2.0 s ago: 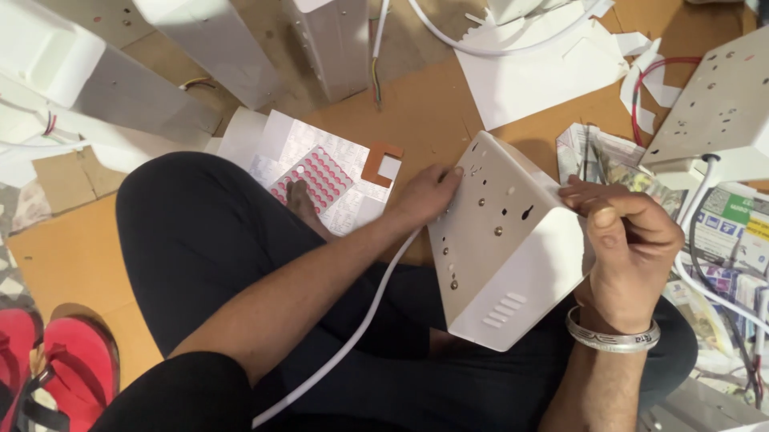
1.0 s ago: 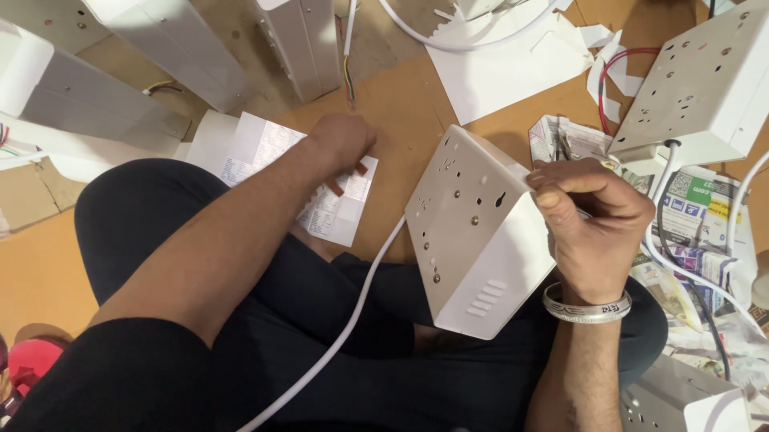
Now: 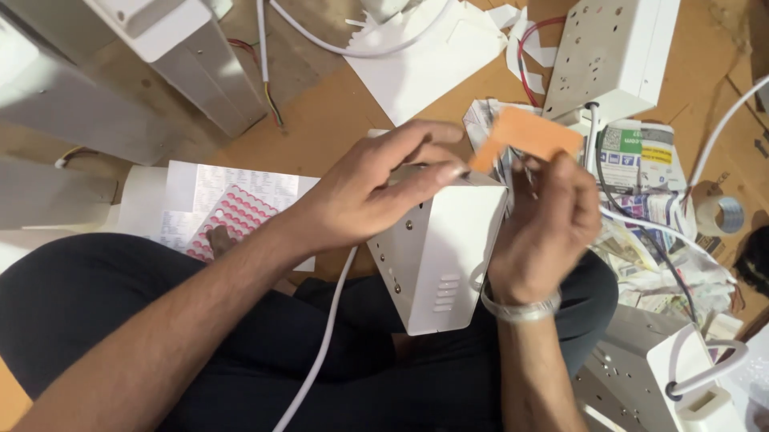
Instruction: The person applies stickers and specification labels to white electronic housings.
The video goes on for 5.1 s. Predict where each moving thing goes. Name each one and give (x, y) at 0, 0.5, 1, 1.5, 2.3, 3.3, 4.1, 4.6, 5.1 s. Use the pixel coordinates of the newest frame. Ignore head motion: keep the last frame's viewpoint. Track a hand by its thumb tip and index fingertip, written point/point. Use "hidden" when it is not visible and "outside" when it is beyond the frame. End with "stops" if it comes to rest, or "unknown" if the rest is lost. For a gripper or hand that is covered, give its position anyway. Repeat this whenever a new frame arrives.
white metal housing with power cord: (435, 246) (442, 244) (440, 236) (425, 194) (421, 201) (421, 187) stops
orange U-shaped template: (529, 134) (476, 205) (474, 177) (428, 117) (432, 127) (430, 127) (429, 116) stops
left hand: (450, 179)/(453, 147) (461, 208)/(467, 174) (456, 169)/(459, 154) (421, 115)/(409, 105) (429, 125)/(428, 100) (440, 116)/(439, 105) (446, 99)/(447, 87) stops
right hand: (554, 166)/(540, 166) (496, 220)/(512, 228) (494, 191)/(506, 188) (456, 126)/(465, 119) (464, 138)/(468, 125) (327, 238)/(320, 231) (311, 217)/(317, 196) stops

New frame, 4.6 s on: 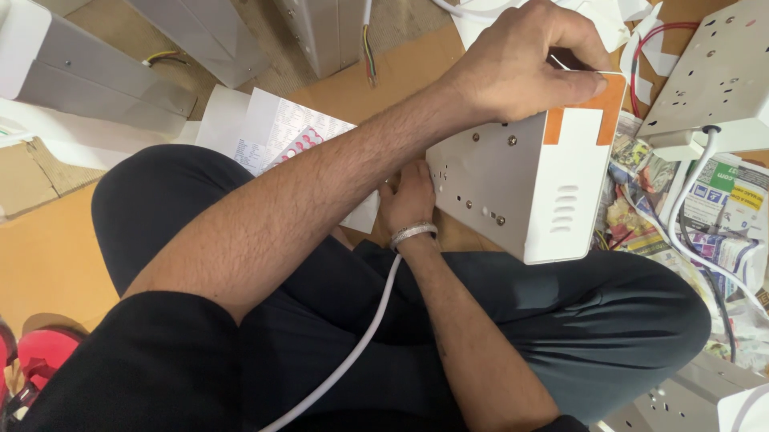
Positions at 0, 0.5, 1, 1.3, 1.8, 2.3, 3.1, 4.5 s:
right hand: (383, 185)/(396, 167) (381, 185)/(392, 168) (378, 179)/(389, 154) (370, 182)/(396, 150) (372, 186)/(391, 165) (374, 183)/(382, 171) (377, 187)/(403, 161) (360, 184)/(372, 143)

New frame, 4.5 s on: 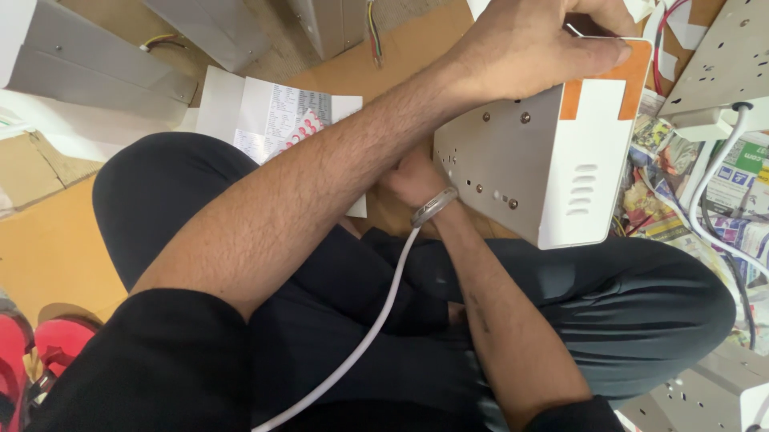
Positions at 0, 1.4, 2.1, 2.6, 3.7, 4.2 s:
white metal housing with power cord: (543, 150) (544, 150) (544, 152) (544, 150) (548, 147) (555, 138)
sheet of specification labels: (294, 130) (296, 129) (299, 130) (302, 128) (321, 145) (347, 155)
left hand: (620, 52)/(623, 40) (620, 53)/(624, 40) (619, 55)/(620, 44) (619, 57)/(622, 41) (623, 59)/(617, 41) (610, 7)/outside
right hand: (363, 167)/(376, 124) (377, 145)/(384, 133) (380, 148)/(388, 144) (386, 146)/(390, 141) (382, 149)/(399, 125) (386, 149)/(401, 123)

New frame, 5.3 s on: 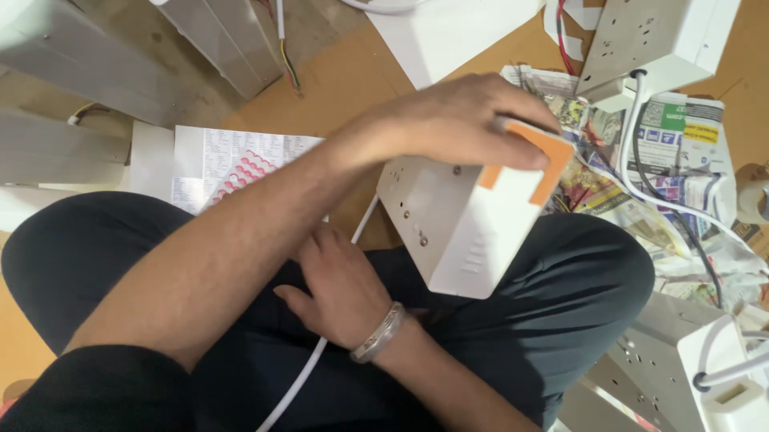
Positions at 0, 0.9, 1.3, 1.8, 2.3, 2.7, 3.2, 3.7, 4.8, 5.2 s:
white metal housing with power cord: (469, 204) (499, 185) (494, 215) (503, 201) stops
orange U-shaped template: (532, 152) (584, 126) (592, 193) (594, 207) stops
sheet of specification labels: (246, 168) (246, 168) (246, 168) (246, 168) (280, 191) (290, 184) (284, 184) stops
left hand: (536, 161)/(550, 118) (564, 134)/(568, 94) (579, 191)/(592, 154) (505, 102)/(503, 91) (311, 165)/(313, 143) (323, 145)/(316, 138) (319, 149)/(324, 144) (313, 171)/(315, 164) (314, 169)/(313, 160) (312, 169)/(310, 157)
right hand: (282, 296)/(283, 229) (311, 274)/(313, 235) (325, 275)/(328, 245) (334, 234)/(348, 195) (333, 192)/(349, 170) (319, 190)/(321, 175) (328, 178)/(322, 173) stops

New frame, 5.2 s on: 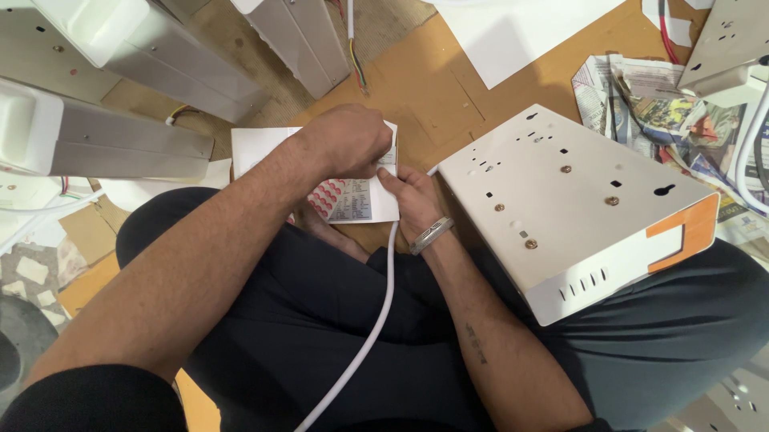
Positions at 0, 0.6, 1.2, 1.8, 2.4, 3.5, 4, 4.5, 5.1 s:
white metal housing with power cord: (573, 212) (573, 212) (573, 212) (573, 212) (521, 178) (471, 237) (482, 245) stops
orange U-shaped template: (693, 227) (693, 227) (693, 227) (693, 227) (608, 106) (513, 181) (530, 191) stops
sheet of specification labels: (330, 182) (293, 175) stops
small specification label: (387, 156) (386, 76) (423, 207) (543, 291) outside (564, 206) (511, 228) stops
left hand: (366, 166)/(365, 154) (367, 84)/(361, 79) (391, 255)/(407, 225) (535, 144)/(547, 104) (595, 112)/(607, 93) (507, 184)/(492, 158) (513, 188)/(507, 157) stops
right hand: (382, 170)/(372, 171) (380, 197)/(418, 159) (451, 215)/(429, 215) (533, 311)/(532, 276) (700, 182)/outside (611, 212)/(586, 234) (538, 235)/(515, 247) (536, 233)/(516, 240) (543, 236)/(524, 246)

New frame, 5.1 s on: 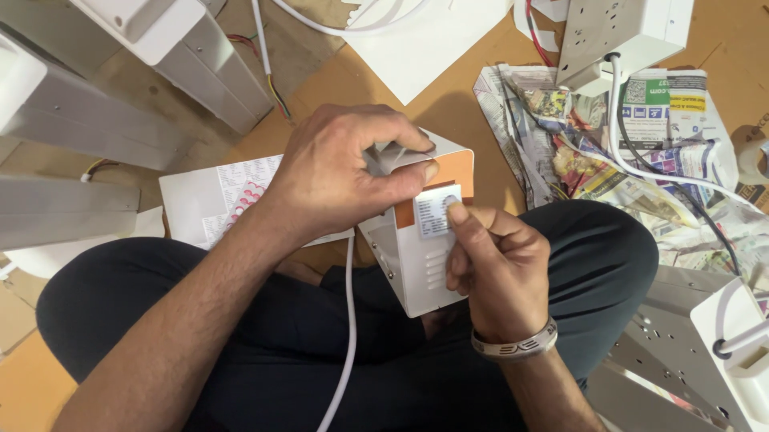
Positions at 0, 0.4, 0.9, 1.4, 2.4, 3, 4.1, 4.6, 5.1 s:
white metal housing with power cord: (417, 234) (418, 236) (419, 235) (419, 236) (423, 234) (419, 220) (429, 222) (418, 207) (415, 201)
orange U-shaped template: (441, 174) (443, 176) (443, 175) (444, 174) (439, 169) (433, 151) (481, 170) (352, 48) (396, 80)
small specification label: (436, 211) (436, 213) (437, 211) (437, 211) (437, 210) (435, 188) (445, 184) (433, 176) (413, 166)
left hand: (427, 175)/(422, 149) (429, 176)/(420, 153) (426, 174)/(421, 151) (427, 176)/(423, 150) (438, 192)/(425, 150) (431, 166)/(421, 135) (457, 137)/(469, 129) (344, 28)/(337, 16) (407, 142)/(398, 81)
right hand: (464, 213)/(451, 225) (458, 212)/(446, 226) (459, 212)/(445, 220) (457, 211)/(446, 221) (459, 205)/(449, 217) (503, 238)/(516, 199) (463, 219)/(472, 188) (454, 222)/(464, 179) (429, 150)/(451, 116)

